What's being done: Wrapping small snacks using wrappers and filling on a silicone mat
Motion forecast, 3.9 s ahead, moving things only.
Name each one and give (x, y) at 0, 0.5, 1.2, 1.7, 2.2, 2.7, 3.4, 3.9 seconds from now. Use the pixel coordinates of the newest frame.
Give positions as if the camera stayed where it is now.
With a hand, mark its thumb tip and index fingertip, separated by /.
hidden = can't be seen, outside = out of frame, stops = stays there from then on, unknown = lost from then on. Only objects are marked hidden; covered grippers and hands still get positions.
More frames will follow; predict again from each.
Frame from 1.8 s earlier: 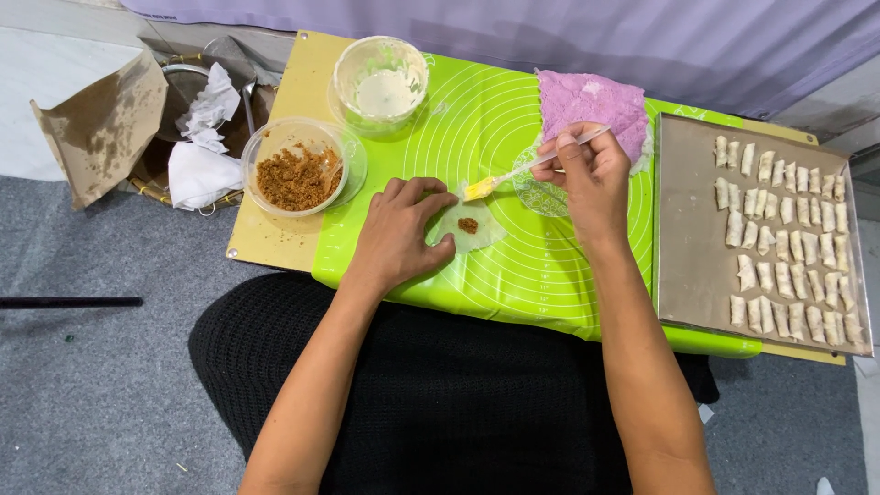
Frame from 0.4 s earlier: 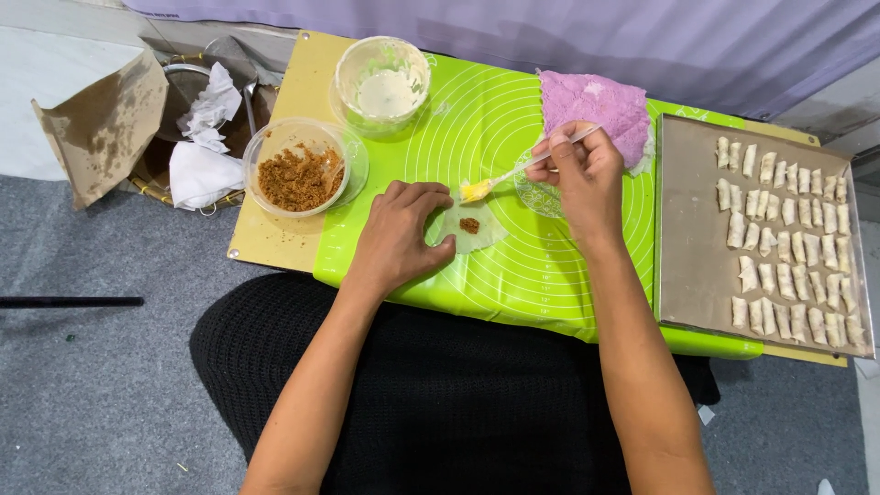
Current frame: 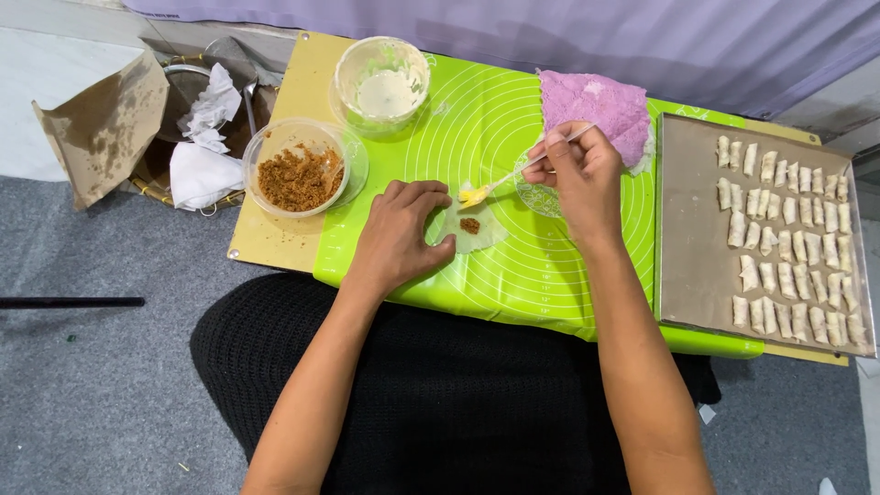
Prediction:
yellow pastry brush with clear handle: (521, 168) (519, 165) (526, 166) (526, 160) (526, 154) (519, 148) (514, 153) (521, 165)
right hand: (554, 136)/(550, 138) (555, 131)/(553, 133) (563, 127)/(562, 132) (564, 120)/(560, 123) (567, 107)/(566, 115) (550, 104)/(548, 110) (547, 109)/(544, 114) (556, 120)/(556, 127)

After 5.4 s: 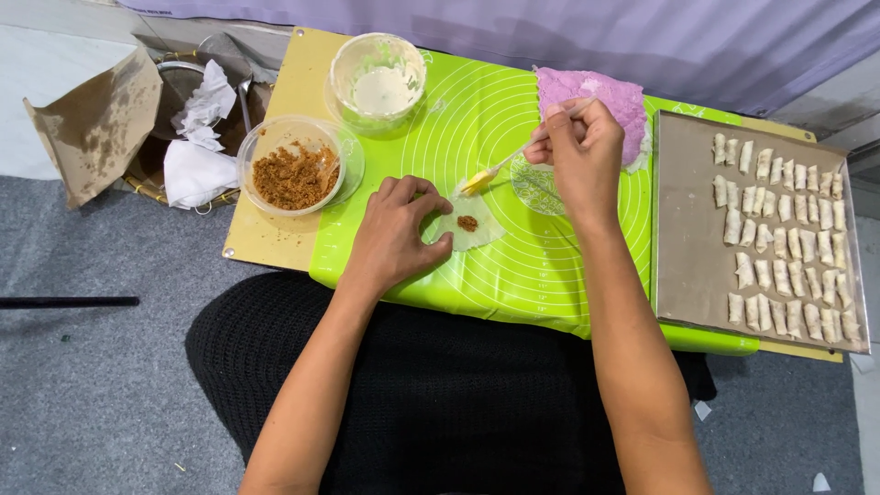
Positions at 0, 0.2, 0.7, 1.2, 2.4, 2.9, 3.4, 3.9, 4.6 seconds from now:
yellow pastry brush with clear handle: (517, 154) (510, 157) (507, 155) (510, 156) (538, 123) (434, 66) (428, 85) stops
left hand: (447, 238)/(446, 215) (447, 239)/(443, 213) (447, 239)/(438, 215) (446, 238)/(438, 213) (448, 235)/(444, 217) (447, 235)/(445, 217) (446, 234)/(444, 215) (448, 235)/(445, 218) (438, 240)/(424, 234)
right hand: (554, 109)/(550, 115) (540, 116)/(536, 122) (543, 114)/(539, 118) (547, 117)/(542, 120) (582, 84)/(575, 95) (456, 52)/(464, 49) (452, 80)/(469, 61) (482, 243)/(476, 234) (479, 254)/(469, 247)

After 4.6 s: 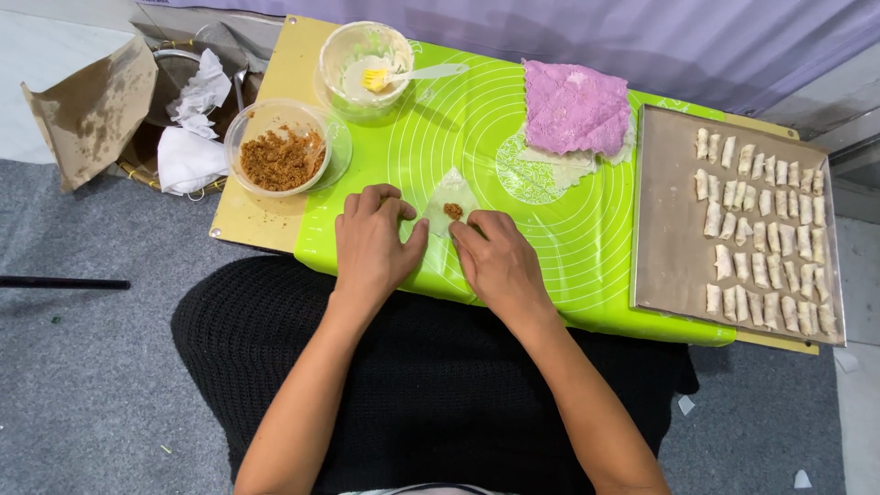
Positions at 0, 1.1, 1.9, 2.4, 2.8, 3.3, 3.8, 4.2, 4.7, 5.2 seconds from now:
left hand: (422, 227)/(409, 221) (444, 223)/(442, 222) (441, 222)/(448, 214) (446, 223)/(451, 215) (450, 220)/(453, 216) (453, 223)/(454, 218) (450, 222)/(452, 216) (452, 221)/(454, 214) (454, 225)/(454, 216) (454, 226)/(453, 209)
right hand: (462, 241)/(453, 234) (459, 240)/(452, 233) (461, 241)/(455, 235) (459, 243)/(456, 231) (459, 243)/(456, 234) (460, 246)/(455, 236) (484, 223)/(496, 220) (484, 217)/(490, 221) (477, 214)/(466, 206) (469, 220)/(466, 203)

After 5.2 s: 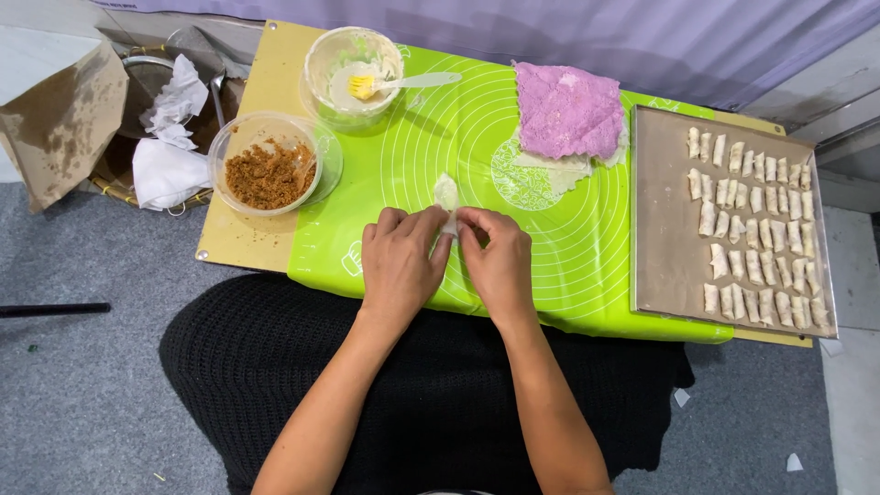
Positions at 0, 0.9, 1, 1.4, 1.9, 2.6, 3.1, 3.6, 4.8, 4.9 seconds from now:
left hand: (446, 234)/(444, 217) (449, 233)/(451, 229) (446, 234)/(450, 228) (431, 241)/(448, 232) (424, 245)/(448, 231) (446, 245)/(450, 227) (441, 227)/(446, 225) stops
right hand: (461, 228)/(457, 210) (460, 227)/(453, 212) (462, 222)/(453, 212) (459, 220)/(452, 212) (461, 247)/(455, 239) (456, 227)/(452, 226) (457, 228)/(454, 226) (455, 224)/(454, 219) (460, 222)/(461, 227) (460, 222)/(460, 224)

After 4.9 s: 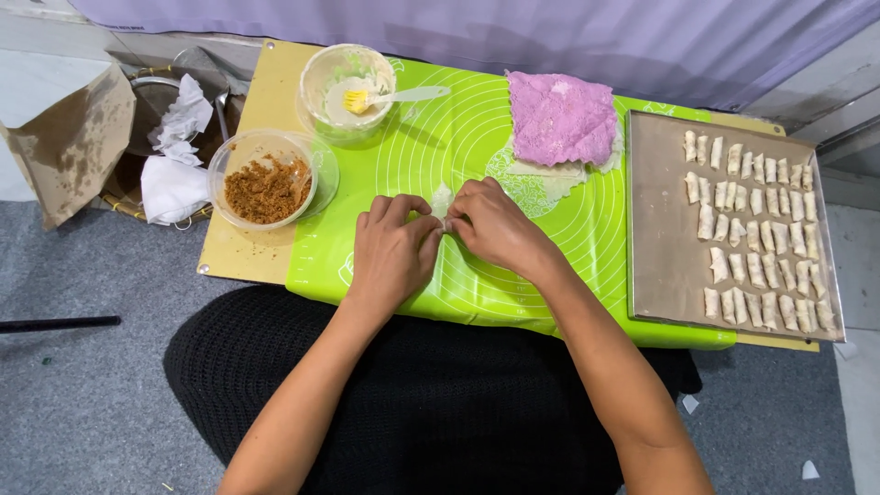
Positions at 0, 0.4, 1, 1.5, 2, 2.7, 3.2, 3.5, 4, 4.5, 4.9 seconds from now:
small filled spring roll wrapper: (441, 210) (446, 212) (443, 208) (447, 206) (447, 202) (446, 200) (444, 197) (447, 197) (447, 192) (446, 190) hidden
left hand: (435, 231)/(436, 230) (436, 227)/(435, 228) (433, 233)/(432, 223) (438, 220)/(434, 225) (436, 221)/(438, 215) (438, 212)/(437, 214) (437, 208)/(437, 212) (437, 206)/(435, 210) (440, 201)/(438, 201) (438, 194)/(433, 202) (440, 193)/(435, 196)
right hand: (457, 228)/(458, 231) (455, 225)/(453, 229) (451, 217)/(456, 225) (455, 222)/(455, 224) (458, 212)/(462, 224) (455, 207)/(457, 216) (454, 200)/(452, 209) (455, 204)/(453, 212) (455, 196)/(453, 204) (455, 197)/(454, 201) (458, 189)/(453, 199)

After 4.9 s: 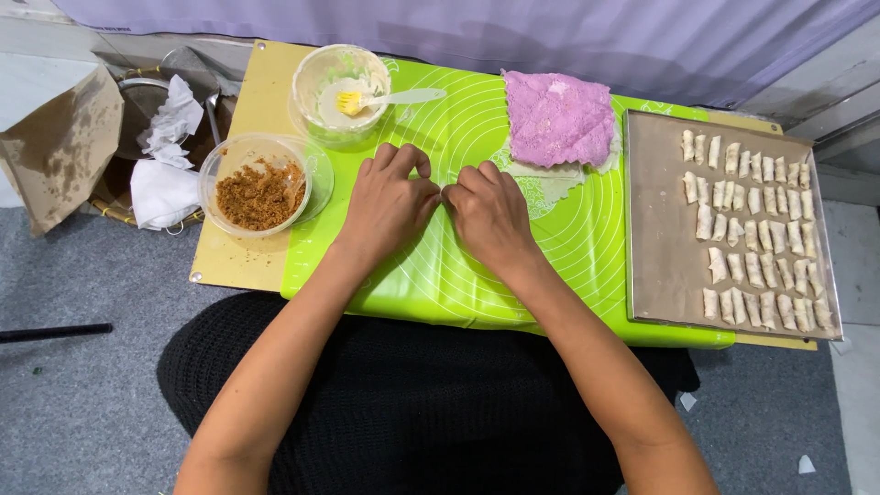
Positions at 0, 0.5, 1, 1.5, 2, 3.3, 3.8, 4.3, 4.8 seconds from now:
small filled spring roll wrapper: hidden hidden hidden hidden hidden (457, 167) (646, 217) (723, 271) (704, 261)
left hand: (437, 195)/(432, 198) (439, 189)/(434, 196) (440, 181)/(434, 187) (436, 178)/(431, 183) (432, 171)/(431, 170) (451, 198)/(454, 188) (621, 236)/(640, 228) (698, 275)/(714, 274) (685, 265)/(702, 268)
right hand: (455, 191)/(450, 201) (453, 184)/(451, 191) (454, 181)/(453, 189) (455, 175)/(451, 178) (455, 163)/(453, 175) (463, 177)/(474, 175) (647, 229)/(661, 228) (708, 277)/(721, 284) (694, 266)/(702, 276)

